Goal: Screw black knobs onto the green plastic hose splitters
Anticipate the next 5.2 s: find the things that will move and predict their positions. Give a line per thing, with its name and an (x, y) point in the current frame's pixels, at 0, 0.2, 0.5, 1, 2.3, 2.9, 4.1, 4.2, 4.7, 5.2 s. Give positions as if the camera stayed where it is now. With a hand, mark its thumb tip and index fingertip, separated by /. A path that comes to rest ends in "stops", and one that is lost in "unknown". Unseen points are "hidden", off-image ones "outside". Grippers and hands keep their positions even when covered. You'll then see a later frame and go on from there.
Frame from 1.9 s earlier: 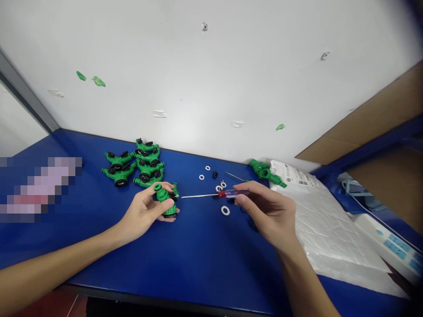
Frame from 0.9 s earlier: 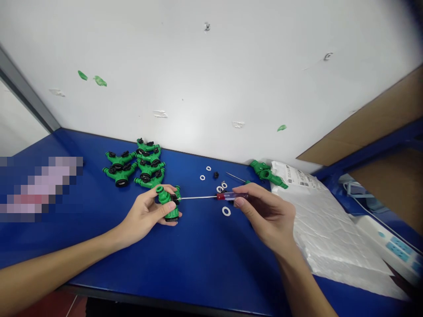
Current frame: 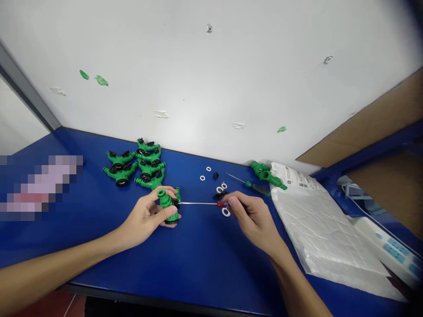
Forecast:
right hand: (227, 197)/(222, 207) (220, 204)/(223, 201) (222, 204)/(222, 200) (229, 198)/(223, 208) (223, 204)/(220, 201) (223, 203)/(221, 203) (222, 207)/(223, 202) (221, 205)/(222, 208) (221, 202)/(221, 212) (219, 207)/(216, 202)

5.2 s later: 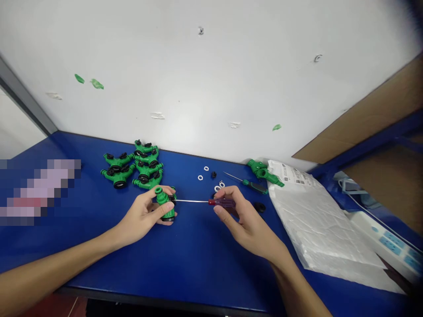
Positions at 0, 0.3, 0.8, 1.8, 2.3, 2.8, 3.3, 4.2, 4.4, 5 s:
green plastic hose splitter: (165, 204) (164, 206) (166, 209) (164, 204) (161, 191) (167, 200) (172, 204) (169, 212) (169, 215) (168, 211)
red and purple handled screwdriver: (210, 202) (211, 206) (213, 209) (212, 207) (217, 199) (187, 188) stops
small black knob: (213, 175) (213, 175) (213, 175) (213, 175) (213, 175) (201, 185) (187, 197) (180, 203) stops
left hand: (175, 202)/(173, 200) (174, 204)/(173, 201) (176, 208)/(176, 205) (173, 207)/(172, 204) (169, 193)/(167, 191) (171, 199)/(171, 197) (176, 212)/(175, 201) (178, 218)/(175, 185) (178, 224)/(177, 189) (174, 216)/(175, 183)
right hand: (216, 205)/(213, 200) (217, 201)/(215, 210) (216, 205)/(217, 219) (217, 212)/(211, 209) (214, 200)/(214, 207) (210, 174)/(211, 170) (191, 198)/(186, 193) (182, 205)/(177, 204) (183, 208)/(173, 209) (179, 207)/(184, 196)

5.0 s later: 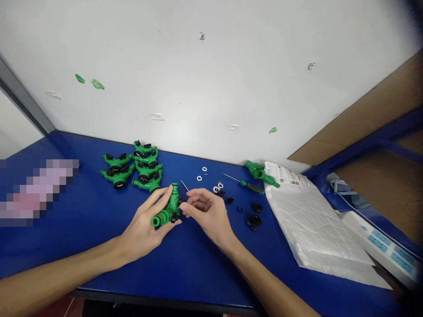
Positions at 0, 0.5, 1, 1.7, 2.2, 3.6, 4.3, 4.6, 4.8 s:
green plastic hose splitter: (169, 211) (172, 220) (170, 215) (171, 216) (168, 204) (173, 214) (170, 211) stops
red and purple handled screwdriver: (187, 189) (187, 189) (187, 189) (187, 189) (187, 189) (187, 189) (187, 189) (187, 189) (195, 201)
tiny metal screw: (206, 174) (206, 174) (206, 174) (206, 174) (209, 177) (191, 211) (185, 207) (183, 207) (187, 206)
left hand: (174, 217)/(176, 184) (161, 219)/(177, 197) (171, 217)/(178, 189) (172, 220)/(180, 191) (178, 211)/(173, 183) (182, 223)/(186, 193) (181, 219)/(181, 191) stops
right hand: (179, 208)/(184, 197) (183, 205)/(183, 205) (181, 208)/(180, 205) (180, 198)/(192, 219) (210, 179)/(208, 177) (190, 209)/(194, 211) (187, 207)/(186, 208) (186, 205)/(187, 215) (195, 196)/(194, 204)

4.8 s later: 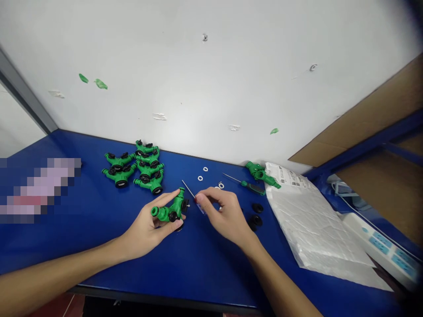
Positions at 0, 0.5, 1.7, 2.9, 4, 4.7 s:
green plastic hose splitter: (172, 210) (168, 203) (165, 198) (167, 203) stops
red and purple handled screwdriver: (196, 200) (206, 184) (215, 194) (214, 199) (211, 195) (210, 199)
small black knob: (185, 205) (180, 198) (177, 193) (178, 198) stops
tiny metal screw: (188, 205) (184, 198) (180, 193) hidden hidden hidden
left hand: (182, 218)/(182, 190) (180, 211)/(176, 184) (178, 204)/(172, 180) (177, 208)/(175, 183) stops
right hand: (197, 195)/(195, 204) (208, 190)/(205, 190) (223, 196)/(216, 192) (217, 196)/(216, 199) (216, 197)/(215, 194) (213, 197)/(213, 199)

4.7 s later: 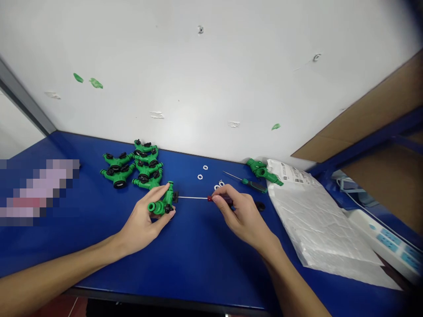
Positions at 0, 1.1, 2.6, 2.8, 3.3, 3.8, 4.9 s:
green plastic hose splitter: (164, 203) (166, 208) (164, 206) (163, 204) (161, 200) (161, 196) (186, 198)
red and purple handled screwdriver: (210, 198) (212, 199) (212, 202) (210, 202) (208, 203) (211, 195) (201, 192)
left hand: (174, 208)/(173, 184) (175, 212)/(175, 186) (175, 211)/(172, 185) (174, 209)/(169, 184) (172, 206)/(167, 181) (174, 200)/(169, 181) (179, 213)/(177, 189)
right hand: (213, 197)/(213, 198) (214, 201)/(213, 202) (210, 204)/(208, 203) (207, 203)/(208, 206) (205, 207)/(201, 204) (209, 193)/(211, 198) (201, 190)/(201, 203)

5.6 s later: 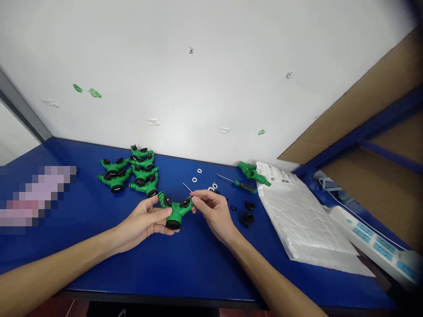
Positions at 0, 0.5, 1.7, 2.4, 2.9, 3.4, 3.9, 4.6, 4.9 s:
green plastic hose splitter: (176, 211) (175, 228) (162, 212) (163, 217) (164, 221) (165, 220) (165, 218) (167, 217) (166, 214)
small white washer: (194, 180) (194, 180) (191, 184) (170, 217) (171, 224) (172, 226) (172, 225) hidden hidden
left hand: (176, 209)/(176, 205) (179, 249)/(180, 200) (174, 216)/(176, 203) (172, 221)/(177, 205) (172, 225)/(180, 218) (170, 227)/(181, 206) (171, 227)/(178, 202) (168, 223)/(174, 197) (168, 222)/(172, 197)
right hand: (192, 199)/(190, 197) (183, 205)/(179, 212) (189, 187)/(186, 184) (177, 221)/(169, 223) (168, 222)/(167, 216) (169, 223)/(174, 219) (170, 224)/(175, 220) (175, 221)/(177, 215) (174, 220)/(177, 217)

